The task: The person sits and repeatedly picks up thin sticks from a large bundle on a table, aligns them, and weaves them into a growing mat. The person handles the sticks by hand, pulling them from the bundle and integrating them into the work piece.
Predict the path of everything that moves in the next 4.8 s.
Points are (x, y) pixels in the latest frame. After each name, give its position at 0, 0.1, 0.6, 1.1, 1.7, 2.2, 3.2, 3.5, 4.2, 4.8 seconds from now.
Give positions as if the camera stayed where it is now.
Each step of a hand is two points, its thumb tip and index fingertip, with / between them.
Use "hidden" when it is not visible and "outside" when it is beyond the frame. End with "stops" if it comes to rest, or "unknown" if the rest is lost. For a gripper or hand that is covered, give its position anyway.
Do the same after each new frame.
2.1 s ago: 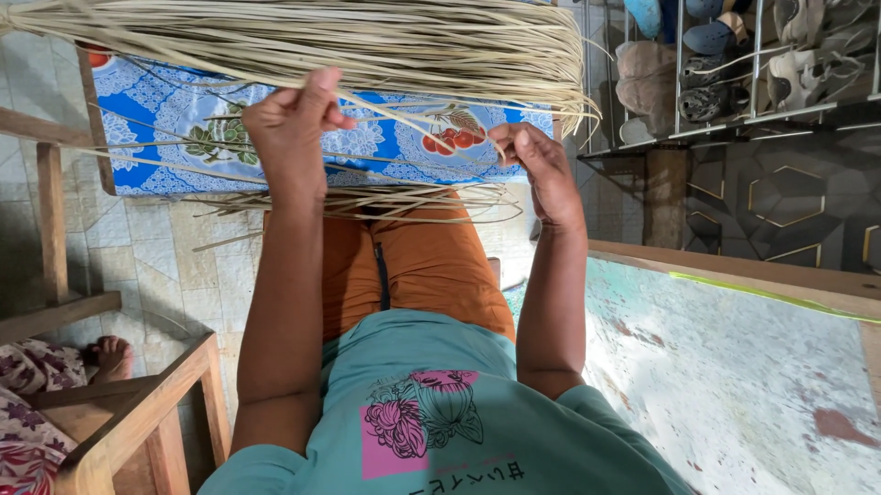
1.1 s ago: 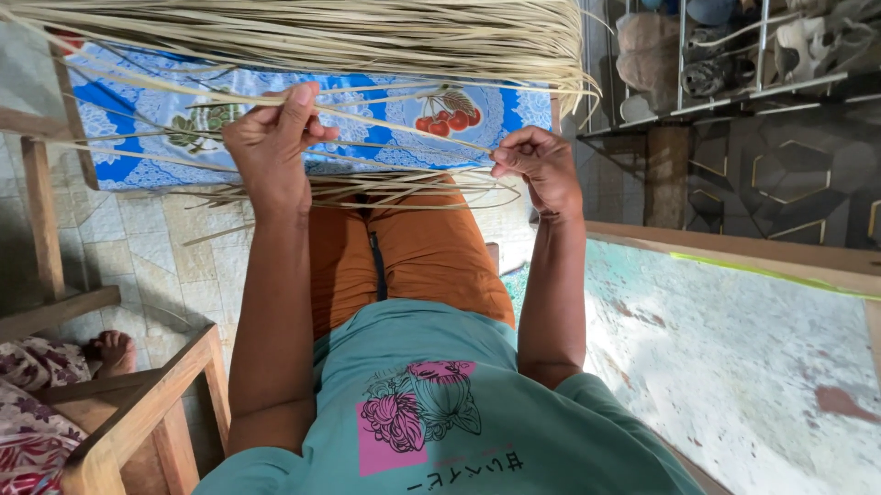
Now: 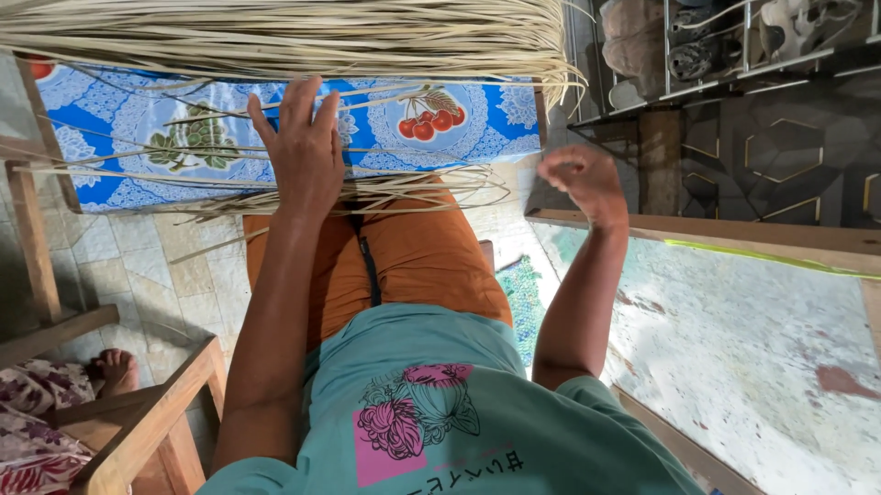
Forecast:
thin dried straw strip: hidden hidden hidden hidden hidden (389, 75) (428, 48) (404, 157) (386, 98) (404, 106)
left hand: (334, 119)/(337, 96) (340, 119)/(333, 94) (354, 128)/(355, 99) (343, 113)/(347, 102) (343, 107)/(346, 82) (386, 91)/(383, 114) (350, 99)/(349, 129) (399, 109)/(417, 108) (387, 89)/(395, 87) (427, 125)/(431, 134)
right hand: (545, 169)/(541, 162) (546, 141)/(549, 133) (465, 85)/(456, 84) (444, 87)/(446, 79) (441, 88)/(438, 91) (399, 107)/(391, 107) (492, 55)/(468, 58) (424, 109)/(413, 127) (452, 184)/(454, 208) (462, 160)/(444, 156)

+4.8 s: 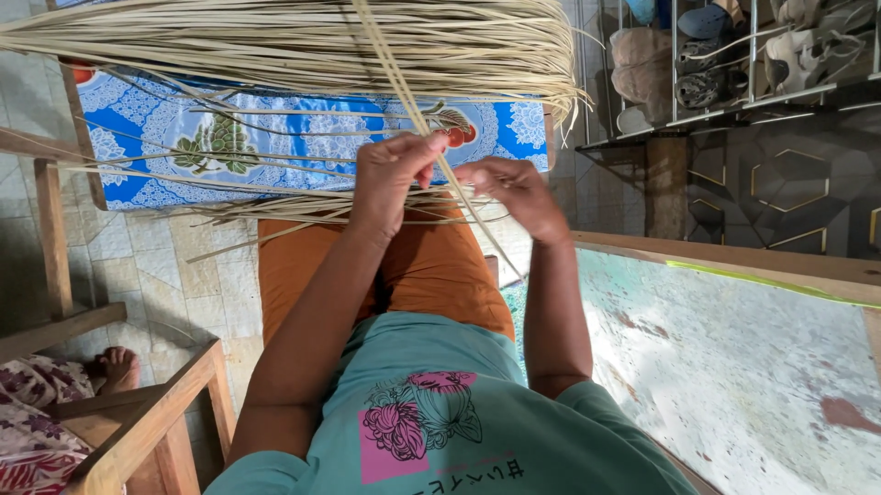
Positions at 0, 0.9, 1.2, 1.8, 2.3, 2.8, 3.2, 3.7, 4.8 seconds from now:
thin dried straw strip: (420, 124) (366, 104) (298, 105) (302, 170) (293, 184) hidden hidden hidden hidden
left hand: (442, 142)/(446, 152) (318, 58)/(321, 67) (190, 49)/(185, 60) unknown
right hand: (474, 177)/(456, 172) (499, 227)/(494, 230) (535, 213)/(530, 208) (546, 198)/(548, 198) (539, 205)/(540, 202) (534, 127)/(528, 127) (448, 100)/(442, 94) (444, 91)/(445, 96) (413, 55)/(410, 62)

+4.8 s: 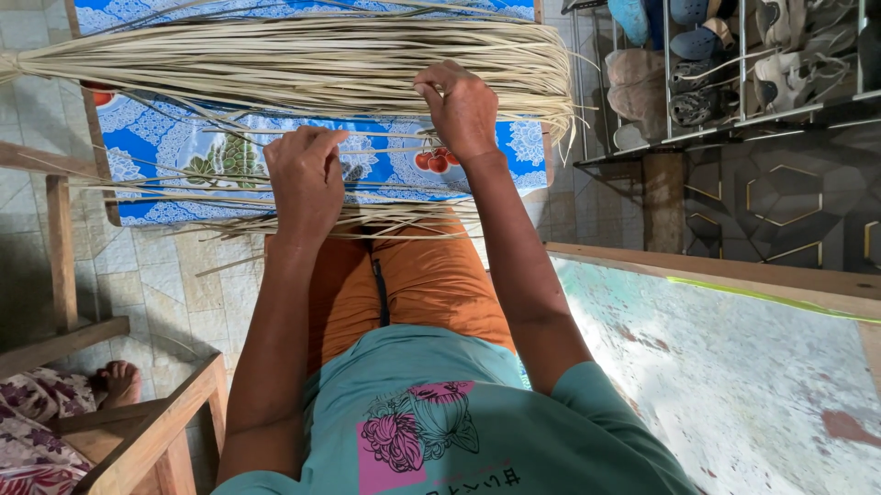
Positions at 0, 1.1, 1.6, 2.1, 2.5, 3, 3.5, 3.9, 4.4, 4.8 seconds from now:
thin dried straw strip: hidden (420, 87) (417, 119) (442, 128) (383, 119) (388, 122) (382, 116) (347, 126) (332, 177) (320, 189)
left hand: (334, 152)/(347, 133) (436, 117)/(444, 124) (429, 121)/(436, 121) (476, 185)/(475, 169) (385, 110)/(388, 108) (344, 79)/(346, 80) (342, 80)/(344, 83) (285, 89)/(283, 97) (204, 149)/(202, 163) (144, 165)/(142, 186)
right hand: (418, 82)/(415, 88) (441, 132)/(442, 135) (446, 150)/(446, 146) (466, 183)/(462, 201) (498, 240)/(495, 250) (572, 235)/(562, 235) (590, 216)/(582, 217) (556, 213)/(552, 207) (540, 209)/(562, 205) (538, 212)/(558, 206)

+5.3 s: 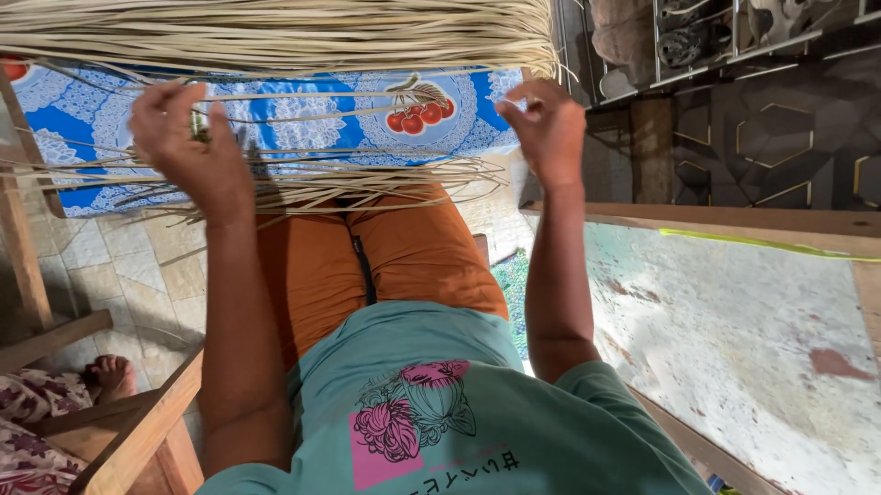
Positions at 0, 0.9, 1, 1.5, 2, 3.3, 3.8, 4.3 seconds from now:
thin dried straw strip: hidden hidden hidden (373, 66) (354, 76) (384, 88) (394, 114) (346, 83)
left hand: (213, 100)/(207, 92) (263, 95)/(265, 85) (278, 84)/(278, 74) (373, 76)/(372, 74) (289, 107)/(291, 110) (353, 75)/(376, 87) (383, 87)/(381, 84) (292, 40)/(288, 43)
right hand: (501, 105)/(508, 99) (382, 25)/(388, 29) (381, 34)/(385, 34) (384, 73)/(385, 81) (455, 29)/(449, 46) (416, 43)/(400, 57) (431, 148)/(431, 172) (525, 192)/(522, 201)

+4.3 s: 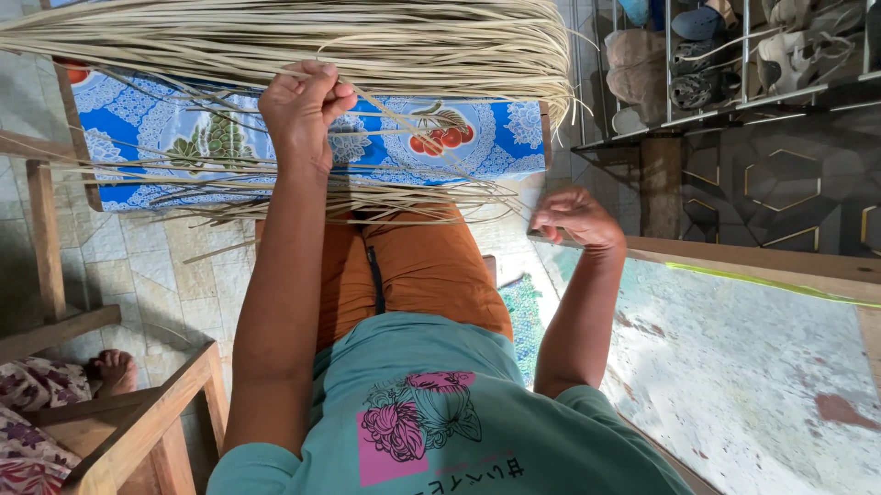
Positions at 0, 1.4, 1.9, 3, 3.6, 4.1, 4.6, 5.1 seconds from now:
thin dried straw strip: (379, 107) (398, 108) (388, 123) (388, 118) (351, 94) (311, 88) (298, 94) (305, 93)
left hand: (335, 66)/(330, 69) (425, 112)/(420, 115) (381, 103)/(378, 104) (397, 108)/(397, 109) (315, 68)/(321, 66) (288, 64)/(299, 85) (233, 63)/(247, 71) (206, 58)/(223, 65)
right hand: (537, 217)/(534, 226) (437, 126)/(427, 120) (445, 179)/(444, 193) (459, 177)/(461, 138) (466, 158)/(456, 172) (481, 153)/(468, 157) (527, 148)/(523, 155) (524, 151)/(524, 146)

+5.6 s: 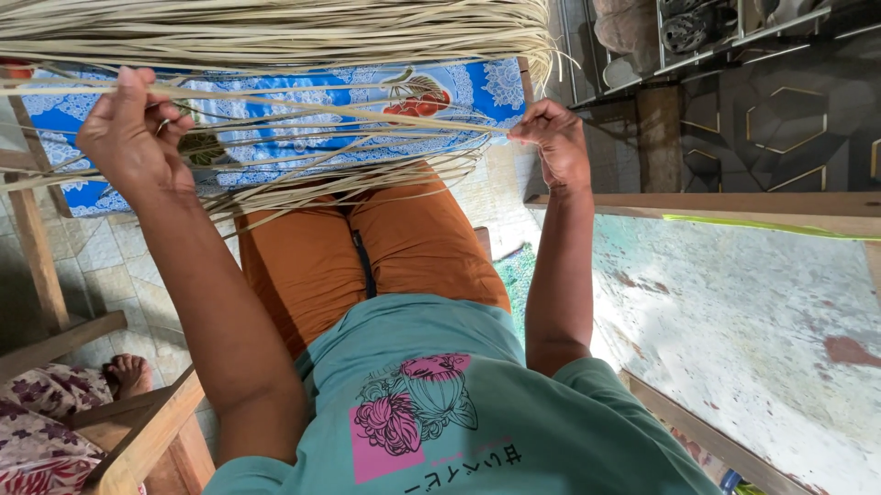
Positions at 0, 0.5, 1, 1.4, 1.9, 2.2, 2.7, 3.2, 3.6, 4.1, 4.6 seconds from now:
thin dried straw strip: (248, 98) (264, 128) (230, 143) (228, 162) hidden hidden hidden hidden hidden hidden hidden
thin dried straw strip: hidden hidden hidden hidden hidden hidden (353, 60) (360, 86) (401, 89) (389, 88) (368, 119)
left hand: (131, 70)/(151, 77) (243, 112)/(250, 87) (310, 131)/(334, 109) (347, 123)/(331, 101) (337, 110)/(337, 102) (326, 114)/(325, 100) (334, 99)/(331, 93) (335, 105)/(330, 105) (344, 109)/(349, 111) (407, 140)/(412, 130) (373, 117)/(376, 116)
right hand: (510, 127)/(522, 121) (504, 140)/(503, 129) (431, 129)/(420, 121) (440, 155)/(432, 155) (428, 64)/(419, 53) (377, 48)/(379, 44) (368, 49)/(370, 51) (409, 61)/(408, 73) (516, 33)/(511, 48) (397, 141)/(395, 139) (409, 134)/(407, 131)

